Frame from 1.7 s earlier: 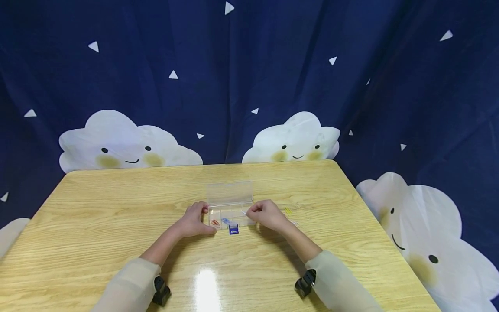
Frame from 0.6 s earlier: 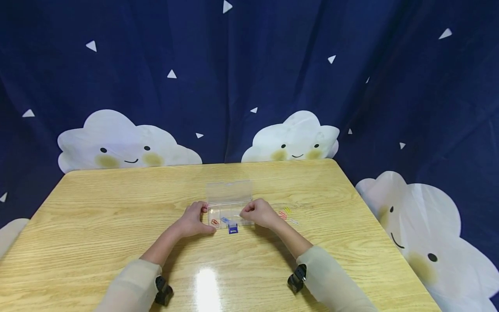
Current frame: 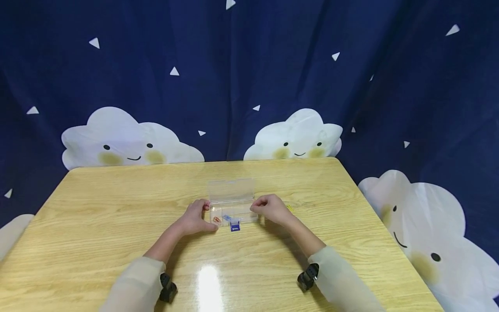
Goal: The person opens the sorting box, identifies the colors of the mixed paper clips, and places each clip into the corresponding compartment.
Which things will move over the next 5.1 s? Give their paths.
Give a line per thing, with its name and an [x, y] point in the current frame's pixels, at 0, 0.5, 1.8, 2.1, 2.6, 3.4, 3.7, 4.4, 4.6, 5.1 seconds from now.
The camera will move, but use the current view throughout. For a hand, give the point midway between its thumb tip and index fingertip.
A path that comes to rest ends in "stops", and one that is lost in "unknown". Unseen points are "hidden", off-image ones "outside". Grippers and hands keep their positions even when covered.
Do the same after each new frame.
white paper clip: [295, 221] [295, 221] [295, 221] [295, 221] [295, 221] [293, 220] [291, 219] [281, 215] [277, 213] [266, 211]
right hand: [254, 209] [282, 210] [300, 222] [299, 222] [299, 222] [300, 222] [297, 220] [287, 214] [283, 213] [273, 212]

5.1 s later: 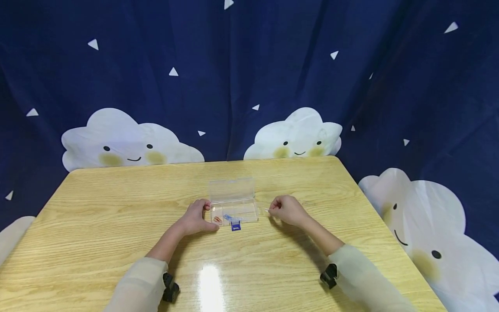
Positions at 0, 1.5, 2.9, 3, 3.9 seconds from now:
white paper clip: [267, 211] [240, 213] stops
right hand: [273, 211] [246, 212] [258, 205] [261, 205] [284, 203]

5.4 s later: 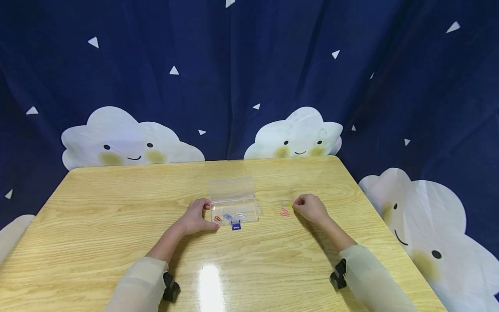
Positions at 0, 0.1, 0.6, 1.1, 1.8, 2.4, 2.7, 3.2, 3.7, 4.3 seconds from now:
yellow paper clip: [291, 206] [291, 206] [290, 206] [291, 204] [288, 204] [281, 204] [276, 206] [269, 207] [261, 208] [252, 211]
right hand: [297, 206] [296, 207] [296, 207] [297, 204] [293, 204] [287, 205] [283, 206] [275, 206] [266, 209] [258, 211]

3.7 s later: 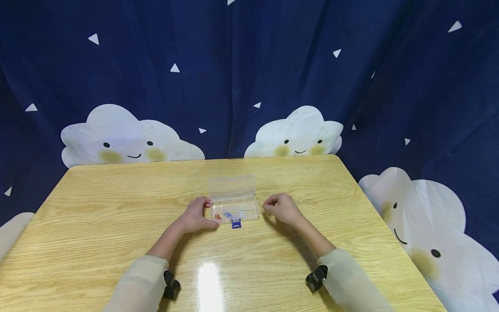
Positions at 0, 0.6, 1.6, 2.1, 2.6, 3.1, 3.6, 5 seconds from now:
yellow paper clip: [261, 207] [253, 210] stops
right hand: [266, 208] [258, 210] [258, 208] [269, 206] [281, 204] [291, 204] [294, 206] [293, 209]

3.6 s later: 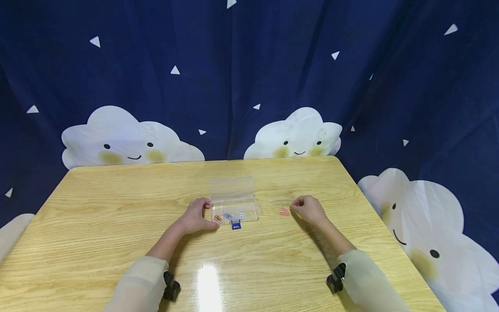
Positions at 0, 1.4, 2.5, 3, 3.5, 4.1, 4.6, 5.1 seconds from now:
yellow paper clip: [289, 208] [287, 209] [274, 208] [264, 209] [256, 211] [252, 212] stops
right hand: [294, 207] [293, 210] [280, 207] [271, 208] [263, 211] [258, 212] [258, 210] [269, 205]

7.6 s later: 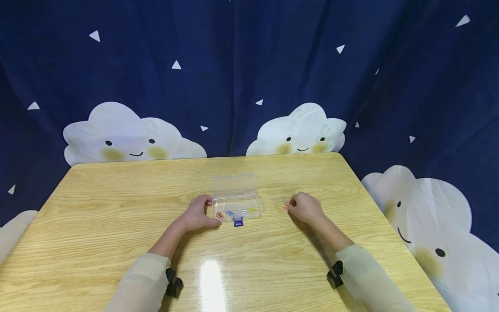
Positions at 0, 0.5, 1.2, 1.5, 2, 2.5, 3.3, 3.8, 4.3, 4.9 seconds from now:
pink paper clip: [286, 205] [284, 203] [274, 200] [267, 199] [256, 198] [252, 202] stops
right hand: [292, 209] [288, 206] [277, 201] [271, 200] [260, 200] [257, 202] [260, 199] [273, 198] [287, 205] [290, 210]

